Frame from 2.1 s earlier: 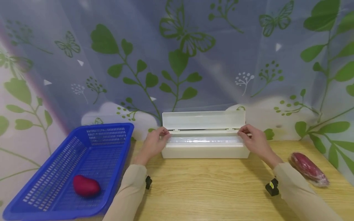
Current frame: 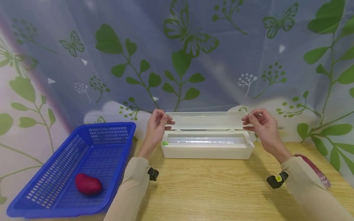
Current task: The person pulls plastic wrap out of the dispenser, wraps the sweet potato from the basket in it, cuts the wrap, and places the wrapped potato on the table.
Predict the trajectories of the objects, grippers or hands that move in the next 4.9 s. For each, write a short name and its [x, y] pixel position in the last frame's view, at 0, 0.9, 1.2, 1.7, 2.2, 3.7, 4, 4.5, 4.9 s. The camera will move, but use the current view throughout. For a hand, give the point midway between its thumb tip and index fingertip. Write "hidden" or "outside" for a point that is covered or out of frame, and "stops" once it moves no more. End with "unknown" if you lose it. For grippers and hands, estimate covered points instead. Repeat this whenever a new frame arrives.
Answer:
clear plastic wrap sheet: [206, 127] [207, 123] [207, 123] [208, 121] [208, 119] [210, 115] [210, 114] [212, 116] [213, 124]
left hand: [167, 116] [166, 110] [165, 108] [164, 105] [163, 103] [159, 95] [158, 94] [155, 98] [154, 107]
right hand: [245, 116] [249, 109] [250, 108] [252, 104] [255, 102] [265, 94] [268, 94] [273, 96] [278, 107]

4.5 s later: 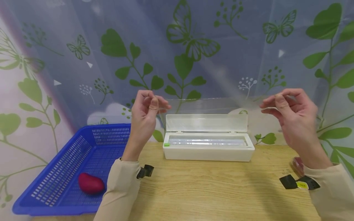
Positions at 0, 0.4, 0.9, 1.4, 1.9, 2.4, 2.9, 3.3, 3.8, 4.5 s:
clear plastic wrap sheet: [212, 118] [214, 125] [214, 145] [213, 158] [213, 175] [212, 186] stops
left hand: [158, 99] [157, 108] [160, 135] [168, 148] [174, 184] [171, 206] [174, 205] [184, 186] [172, 148] [134, 145]
right hand: [272, 99] [276, 109] [269, 140] [259, 158] [262, 188] [264, 211] [259, 213] [246, 195] [247, 199] [247, 199]

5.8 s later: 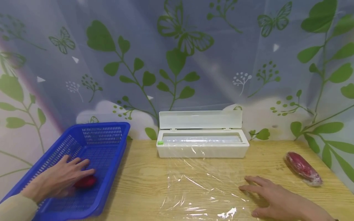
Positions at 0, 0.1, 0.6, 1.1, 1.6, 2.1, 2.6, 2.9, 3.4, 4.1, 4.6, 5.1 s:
red sweet potato: [85, 181] [85, 181] [81, 181] [84, 162] [93, 152] [109, 151] [124, 153] [136, 153] [151, 154] [174, 160] [189, 169] [206, 172]
left hand: [91, 177] [91, 177] [91, 176] [95, 158] [105, 146] [121, 147] [132, 149] [143, 150] [155, 151] [177, 158] [191, 168] [205, 171]

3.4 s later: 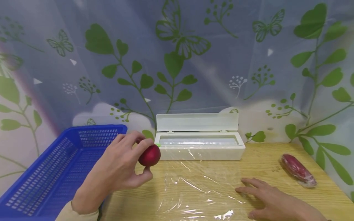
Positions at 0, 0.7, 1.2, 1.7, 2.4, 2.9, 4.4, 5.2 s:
red sweet potato: [148, 155] [172, 161] [186, 171] [203, 173] [209, 179] [206, 191] [205, 187] [205, 187]
clear plastic wrap sheet: [202, 188] [202, 188] [202, 188] [202, 188] [202, 188] [202, 188] [202, 181] [202, 174]
left hand: [152, 152] [174, 160] [188, 170] [202, 173] [206, 175] [202, 182] [165, 198] [166, 180]
right hand: [238, 197] [238, 198] [237, 197] [237, 198] [237, 197] [237, 198] [242, 212] [242, 206]

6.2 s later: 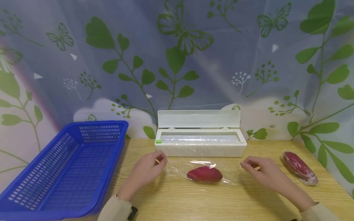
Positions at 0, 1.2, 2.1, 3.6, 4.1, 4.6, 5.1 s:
red sweet potato: [205, 174] [205, 174] [205, 172] [203, 165] stops
left hand: [167, 158] [192, 171] [193, 167] [198, 161] stops
right hand: [239, 163] [230, 164] [215, 170] [208, 162] [213, 162] [207, 163] [208, 162]

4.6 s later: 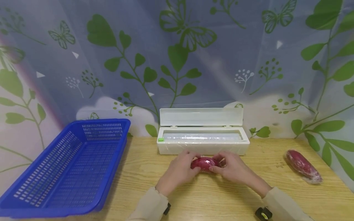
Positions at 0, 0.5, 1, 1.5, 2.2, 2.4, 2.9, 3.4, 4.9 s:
left hand: [199, 160] [198, 160] [198, 159] [197, 157] [178, 139] [172, 137] [169, 136] stops
right hand: [209, 162] [210, 161] [210, 157] [210, 157] [219, 150] [217, 146] [200, 138] [177, 137] [170, 141]

